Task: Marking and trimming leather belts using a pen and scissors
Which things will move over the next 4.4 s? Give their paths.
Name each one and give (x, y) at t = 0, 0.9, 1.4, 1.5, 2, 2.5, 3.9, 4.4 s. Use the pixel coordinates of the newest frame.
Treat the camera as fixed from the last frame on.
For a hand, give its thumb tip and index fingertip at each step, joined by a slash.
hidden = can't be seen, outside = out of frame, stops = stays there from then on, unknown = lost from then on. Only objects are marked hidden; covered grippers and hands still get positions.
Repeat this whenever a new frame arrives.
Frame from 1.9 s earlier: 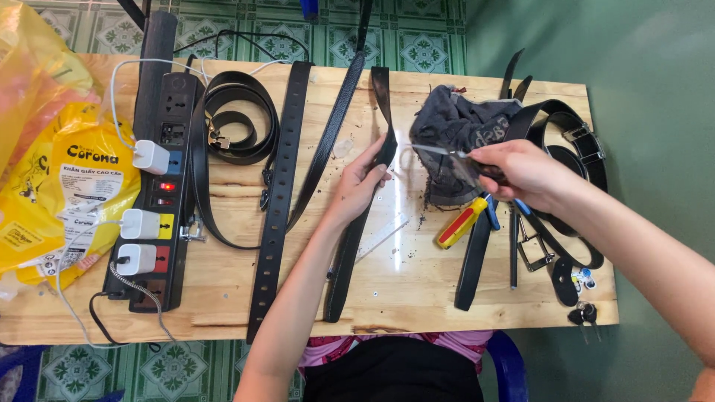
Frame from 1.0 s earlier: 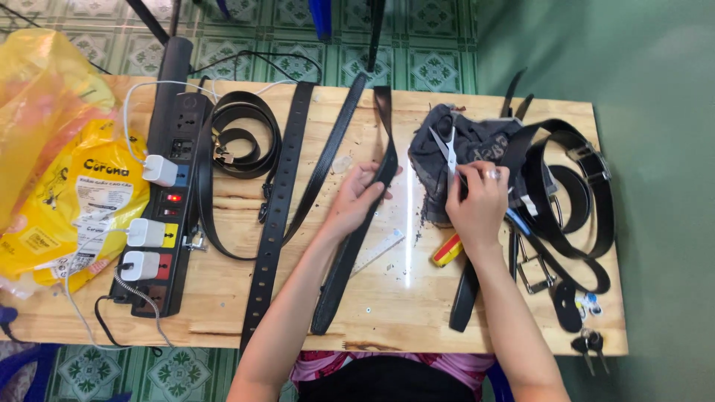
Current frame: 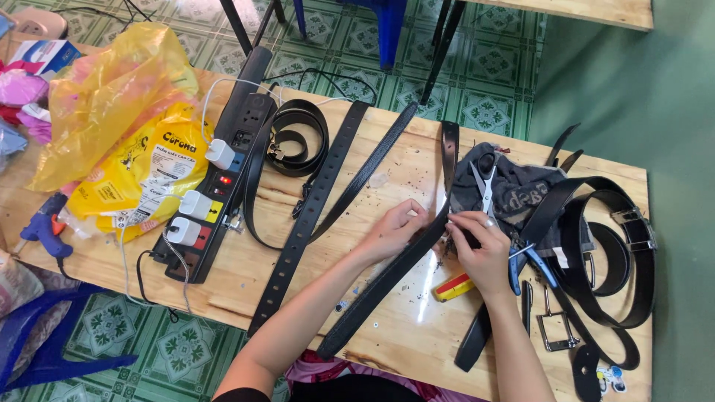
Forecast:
left hand: (430, 219)/(430, 220) (435, 225)/(439, 213) (433, 223)/(441, 212) (434, 222)/(442, 209) (436, 236)/(443, 216) (440, 239)/(448, 219) (443, 238)/(453, 220) (430, 218)/(438, 202)
right hand: (450, 223)/(448, 216) (451, 229)/(442, 210) (454, 231)/(443, 206) (456, 228)/(448, 207) (455, 219)/(453, 212) (455, 221)/(455, 222) (462, 224)/(459, 226) (462, 226)/(458, 231)

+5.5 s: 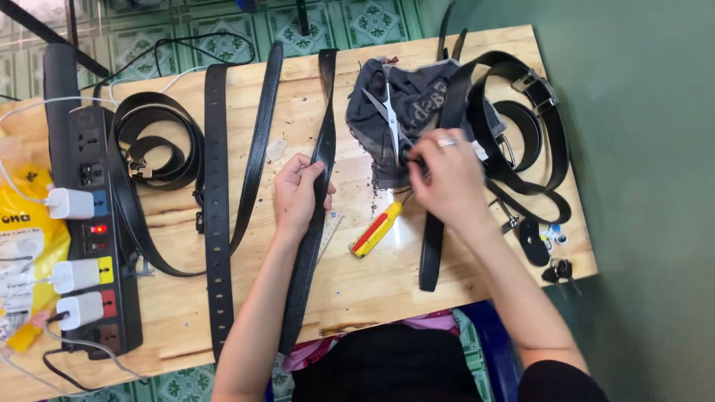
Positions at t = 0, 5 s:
black leather belt strap without buckle: (317, 199) (310, 211)
right hand: (413, 165)/(415, 156) (447, 354)/(449, 336)

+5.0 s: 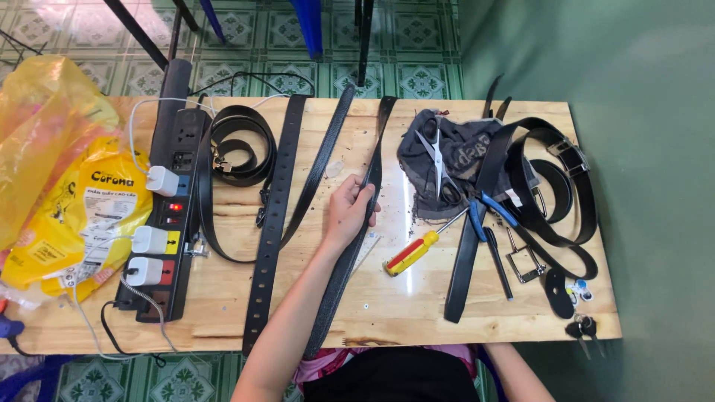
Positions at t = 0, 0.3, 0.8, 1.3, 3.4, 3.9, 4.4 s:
left hand: (370, 185)/(372, 191) (371, 185)/(368, 193) (371, 185)/(364, 185) (350, 177)/(348, 176) (376, 184)/(367, 166) (376, 185)/(373, 176) (371, 185)/(371, 183)
right hand: (456, 401)/(459, 384) (464, 356)/(471, 337) (476, 231)/(490, 225) (467, 213)/(483, 211) (684, 360)/(677, 382) (475, 228)/(490, 217) (481, 218)/(493, 214)

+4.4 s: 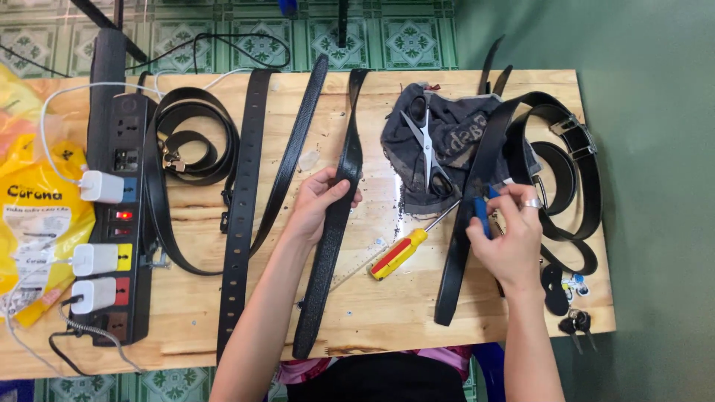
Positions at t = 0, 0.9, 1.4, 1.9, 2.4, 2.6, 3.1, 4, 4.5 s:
black leather belt strap without buckle: (337, 210) (351, 212) (350, 213) (349, 215) (344, 218) (343, 217) (352, 214) stops
blue-handled cutting pliers: (486, 207) (403, 208) (402, 207) (399, 208) (399, 209) (399, 209) (401, 208) (398, 227) (400, 206)
left hand: (350, 183)/(350, 180) (371, 197)/(369, 187) (372, 199)/(369, 187) (370, 197)/(369, 183) (374, 197)/(373, 184) (373, 198)/(374, 186) (373, 199)/(372, 185) (368, 187)/(368, 177) (369, 194)/(368, 180)
right hand: (475, 219)/(490, 215) (386, 209)/(399, 185) (390, 205)/(399, 187) (389, 207)/(397, 187) (389, 209)/(398, 189) (392, 209)/(400, 191) (389, 207)/(398, 190) (382, 231)/(385, 207) (387, 204)/(397, 181)

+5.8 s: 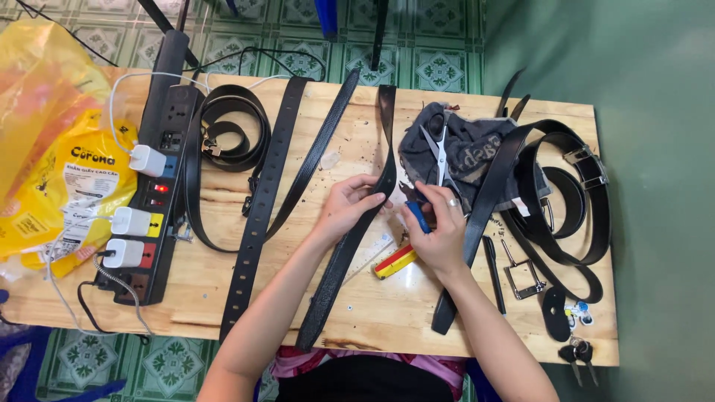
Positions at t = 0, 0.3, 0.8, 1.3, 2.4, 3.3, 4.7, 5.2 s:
left hand: (387, 195)/(386, 176) (382, 193)/(387, 171) (383, 193)/(386, 187) (374, 188)/(372, 176) (383, 193)/(387, 179) stops
right hand: (402, 206)/(417, 183) (396, 208)/(409, 184) (392, 212)/(402, 191) (396, 206)/(410, 186) (398, 205)/(411, 182) (398, 208)/(407, 188) stops

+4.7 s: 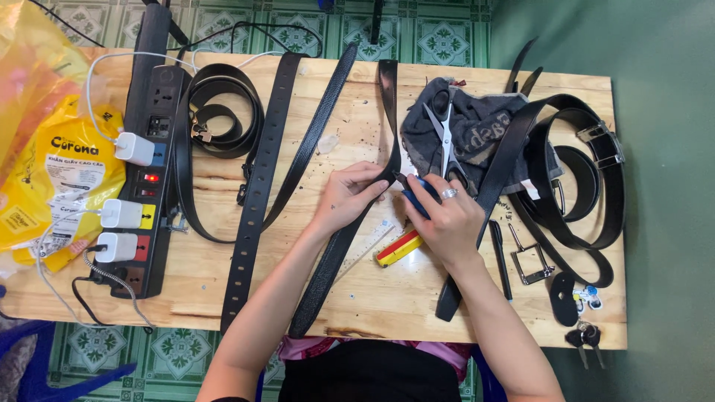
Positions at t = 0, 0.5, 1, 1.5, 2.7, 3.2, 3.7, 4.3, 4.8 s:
black leather belt strap without buckle: (369, 198) (370, 197) (370, 198) (373, 197) (370, 196) (372, 195) (373, 194) (364, 196) (368, 213)
left hand: (388, 182)/(392, 169) (389, 184)/(393, 170) (391, 184)/(395, 166) (387, 183)/(393, 165) (389, 184)/(395, 166) (390, 184)/(399, 170) (389, 185)/(393, 165) (370, 166)/(374, 160) (382, 186)/(381, 167)

